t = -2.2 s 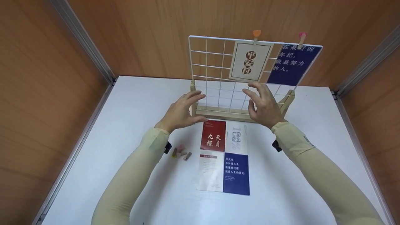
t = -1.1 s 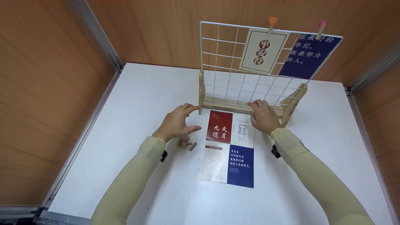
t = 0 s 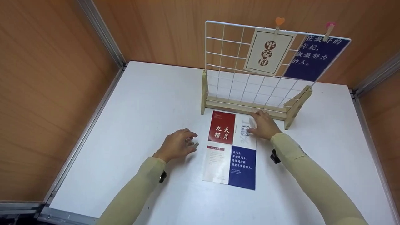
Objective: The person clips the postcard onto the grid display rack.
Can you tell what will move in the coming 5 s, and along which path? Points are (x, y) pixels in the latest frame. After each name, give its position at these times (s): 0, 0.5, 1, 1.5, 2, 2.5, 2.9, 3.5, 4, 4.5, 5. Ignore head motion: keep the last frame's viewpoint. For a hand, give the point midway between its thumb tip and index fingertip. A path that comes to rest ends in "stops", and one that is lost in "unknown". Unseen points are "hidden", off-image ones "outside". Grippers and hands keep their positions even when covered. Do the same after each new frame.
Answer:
white Good Luck postcard: (244, 131) (244, 131) (244, 131) (244, 131) (244, 130) (245, 131) (245, 130) (246, 129) (245, 127) (243, 124) (240, 117)
right hand: (246, 122) (245, 125) (245, 126) (245, 125) (244, 125) (247, 121) (252, 117) (251, 115) (251, 117) (251, 114) (249, 107)

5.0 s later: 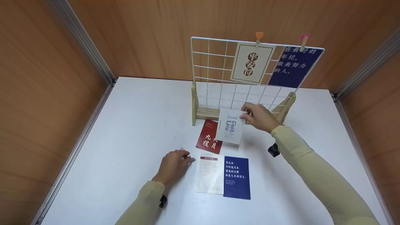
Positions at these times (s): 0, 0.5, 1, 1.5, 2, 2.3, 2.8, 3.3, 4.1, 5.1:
white Good Luck postcard: (230, 126) (226, 118) (222, 110) (220, 103) (219, 98) (219, 95) (216, 88) (212, 80) (209, 67) (209, 57)
wooden clip with pale pink heart: (192, 159) (190, 156) (190, 152) (190, 150) (190, 148) (190, 148) (192, 147) (192, 147) (192, 147) (193, 144)
left hand: (190, 158) (187, 154) (187, 151) (187, 149) (188, 148) (187, 148) (189, 147) (190, 147) stops
right hand: (238, 116) (235, 109) (230, 101) (229, 92) (228, 88) (227, 85) (225, 79) (223, 72) (220, 58) (218, 44)

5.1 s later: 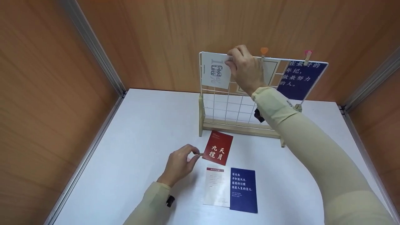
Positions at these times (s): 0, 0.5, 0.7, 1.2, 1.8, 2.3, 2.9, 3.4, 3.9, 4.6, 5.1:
wooden clip with pale pink heart: (200, 154) (202, 147) (204, 145) (205, 135) (204, 122) (202, 104) (200, 85) (202, 70) (204, 61) (209, 55) (211, 53)
left hand: (198, 155) (199, 147) (201, 144) (201, 135) (200, 122) (197, 104) (196, 83) (198, 68) (202, 58) (207, 52) (211, 49)

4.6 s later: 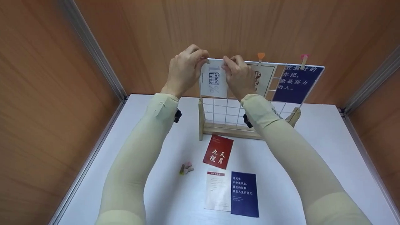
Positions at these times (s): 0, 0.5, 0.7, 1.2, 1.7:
left hand: (205, 58) (209, 55) (209, 55) (212, 54) (212, 53)

